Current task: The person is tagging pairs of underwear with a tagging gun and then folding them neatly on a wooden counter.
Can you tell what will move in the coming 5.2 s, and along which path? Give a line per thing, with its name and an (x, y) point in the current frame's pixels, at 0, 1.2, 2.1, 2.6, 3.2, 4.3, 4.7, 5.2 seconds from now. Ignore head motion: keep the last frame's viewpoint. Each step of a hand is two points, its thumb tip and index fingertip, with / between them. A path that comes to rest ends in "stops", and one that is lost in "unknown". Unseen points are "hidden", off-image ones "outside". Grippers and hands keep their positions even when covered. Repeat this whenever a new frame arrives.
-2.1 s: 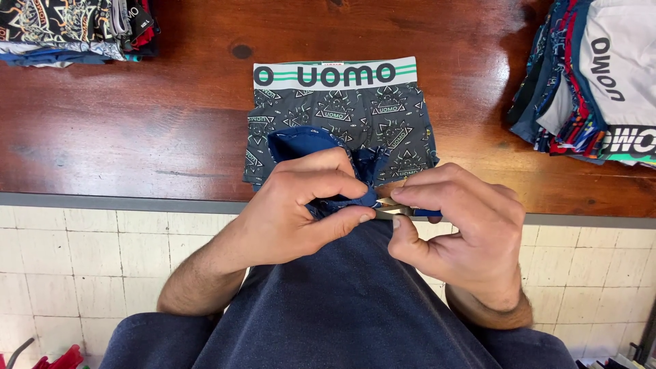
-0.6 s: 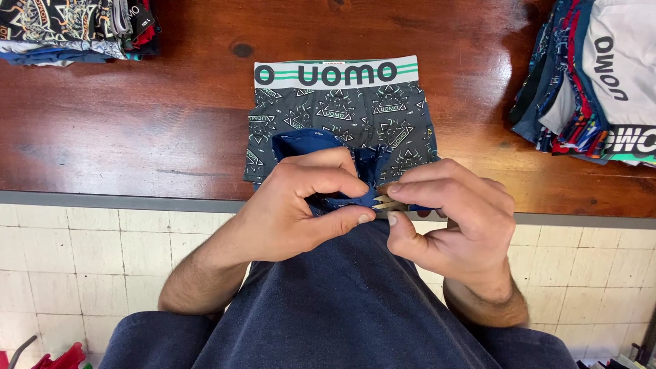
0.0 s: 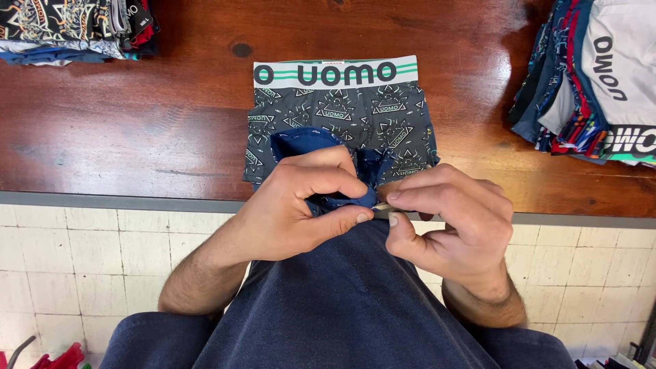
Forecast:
blue patterned boxers with orange waistband: (320, 146) (312, 164) (337, 160) (325, 158) (327, 160) (346, 144) (319, 153) (321, 155)
blue-handled thread snips: (395, 208) hidden (442, 178) (423, 200) (453, 211) (538, 258) (461, 159) (494, 128)
left hand: (368, 215)/(369, 202) (279, 157)/(301, 166) (291, 138)/(303, 162) (252, 144)/(266, 177) (228, 140)/(253, 170) (284, 220)/(285, 203) (247, 205)/(248, 225) (296, 100)/(303, 86)
right hand: (386, 203)/(393, 201) (351, 159)/(340, 192) (411, 157)/(416, 146) (370, 200)/(391, 136) (389, 206)/(418, 131) (462, 248)/(445, 245) (446, 164)/(451, 152) (385, 97)/(400, 71)

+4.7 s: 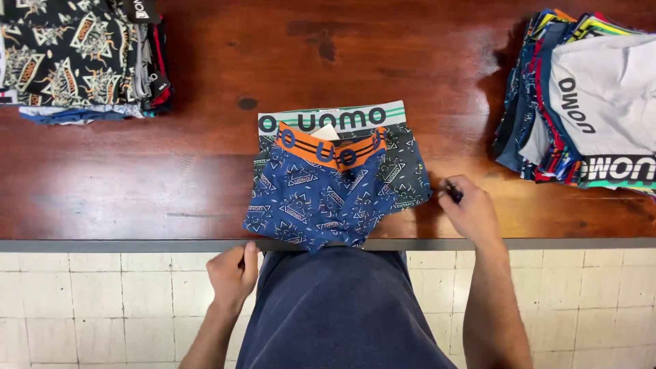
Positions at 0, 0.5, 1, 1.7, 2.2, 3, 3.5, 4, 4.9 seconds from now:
blue patterned boxers with orange waistband: (320, 191) (321, 193) (328, 197) (326, 197) (323, 196) (392, 100) (355, 181) (346, 192) (336, 199)
blue-handled thread snips: (452, 191) (478, 161) stops
left hand: (253, 244)/(254, 264) (297, 146)/(302, 132) (280, 163)/(278, 152) (276, 155)/(282, 136) (277, 159)/(277, 150) (267, 108)/(254, 112) (336, 192)/(329, 172) (308, 192)/(295, 182) (333, 186)/(333, 189)
right hand: (439, 196)/(443, 183) (377, 139)/(389, 116) (401, 167)/(391, 136) (401, 175)/(402, 161) (403, 166)/(398, 149) (501, 119)/(526, 112) (375, 201)/(420, 151) (365, 192)/(382, 173) (352, 211)/(370, 150)

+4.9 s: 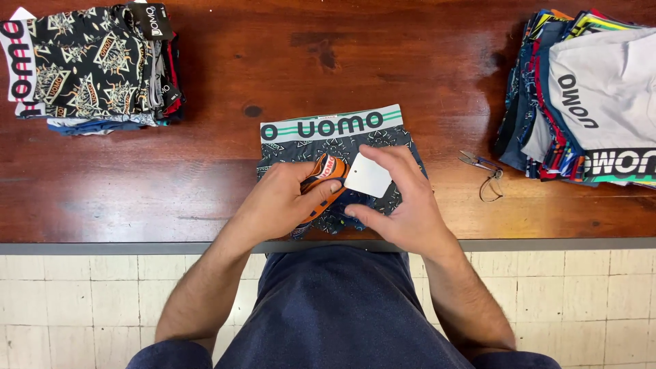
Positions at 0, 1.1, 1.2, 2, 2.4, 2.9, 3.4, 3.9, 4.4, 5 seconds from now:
blue patterned boxers with orange waistband: (333, 197) (336, 190) (343, 182) (332, 168) (327, 169) (217, 147) (71, 55) (60, 53) (68, 50) (100, 71)
left hand: (328, 184)/(329, 187) (280, 185)/(296, 186) (274, 180)/(293, 180) (296, 184)/(289, 187) (289, 185)/(284, 173) (184, 157)/(192, 153) (18, 71)/(9, 56) (44, 61)/(15, 5) (50, 47)/(24, 8) (270, 223)/(281, 201)
right hand: (347, 208)/(362, 148) (387, 204)/(405, 205) (399, 186)/(402, 206) (357, 178)/(369, 184) (367, 190)/(384, 167) (248, 157)/(231, 119) (119, 88)/(116, 45) (77, 85)/(52, 10) (105, 72)/(95, 6) (380, 202)/(388, 182)

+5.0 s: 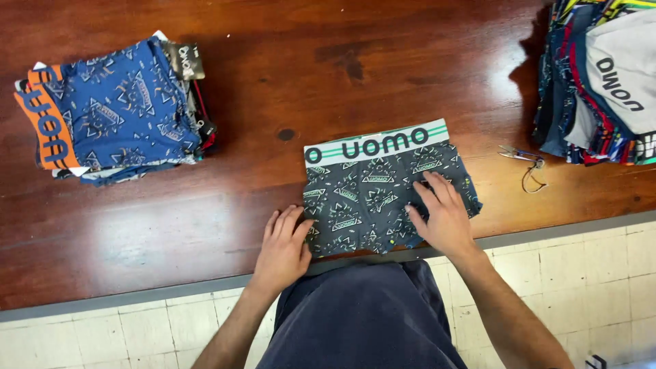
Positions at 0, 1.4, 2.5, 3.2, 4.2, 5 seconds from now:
dark grey patterned boxers with white and green waistband: (381, 193) (377, 202) (381, 203) (375, 200) (405, 242) (409, 249)
blue-handled thread snips: (521, 155) (521, 155) (488, 154) (412, 227) (451, 226) (429, 243)
left hand: (305, 245)/(312, 222) (348, 217)/(341, 217) (345, 183)/(353, 172) (355, 200)/(364, 202) (418, 256)/(404, 271) (424, 264)/(404, 280)
right hand: (410, 206)/(415, 185) (412, 200)/(417, 196) (492, 166)/(497, 143) (386, 210)/(388, 204) (456, 236)/(424, 217) (437, 251)/(424, 226)

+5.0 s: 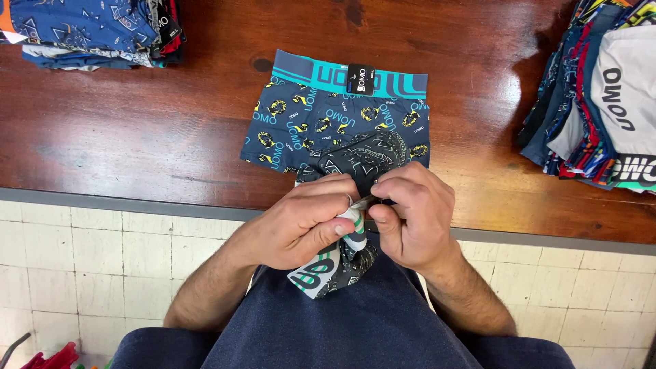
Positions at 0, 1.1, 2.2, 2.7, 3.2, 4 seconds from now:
dark grey patterned boxers with white and green waistband: (348, 205) (353, 198) (341, 199) (341, 198) (334, 194) (341, 196)
blue-handled thread snips: (369, 201) (418, 184) (378, 212) (381, 216) (366, 215) (381, 214)
left hand: (354, 219)/(332, 234) (375, 219)/(336, 218) (364, 224)/(308, 230) (365, 225)/(308, 231) (364, 224)/(312, 231) (364, 213)/(317, 227)
right hand: (376, 213)/(375, 186) (379, 174)/(380, 170) (380, 224)/(384, 199) (381, 223)/(385, 200) (366, 223)/(368, 197) (379, 230)/(387, 197)

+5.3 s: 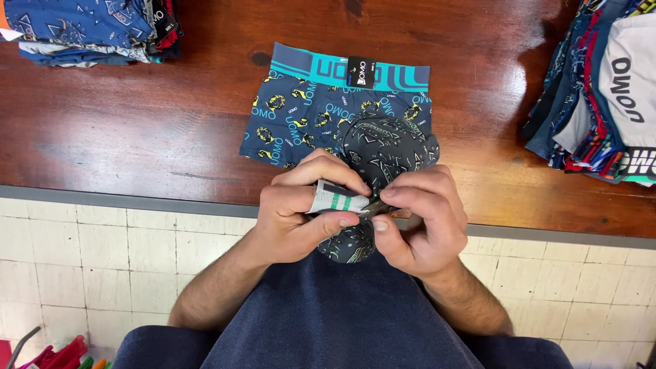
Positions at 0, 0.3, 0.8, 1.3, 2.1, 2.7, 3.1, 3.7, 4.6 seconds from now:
dark grey patterned boxers with white and green waistband: (364, 179) (366, 184) (365, 178) (368, 176) (360, 179) (359, 182) (358, 179) (342, 155) (346, 174)
blue-handled thread snips: (379, 208) (378, 212) (391, 225) (386, 236) (378, 209) (376, 211) (376, 208) (376, 223) (469, 115)
left hand: (362, 217)/(362, 209) (362, 220)/(363, 212) (356, 219)/(350, 212) (346, 210)/(354, 200) (362, 217)/(353, 208) (360, 216)/(351, 211) (359, 215)/(351, 208) (323, 190)/(350, 148) (281, 106)/(276, 87)
right hand: (375, 215)/(384, 193) (382, 214)/(387, 197) (365, 206)/(377, 202) (367, 204)/(374, 214) (379, 216)/(383, 195) (379, 218)/(382, 200) (380, 213)/(382, 198) (338, 199)/(378, 215) (443, 126)/(459, 130)

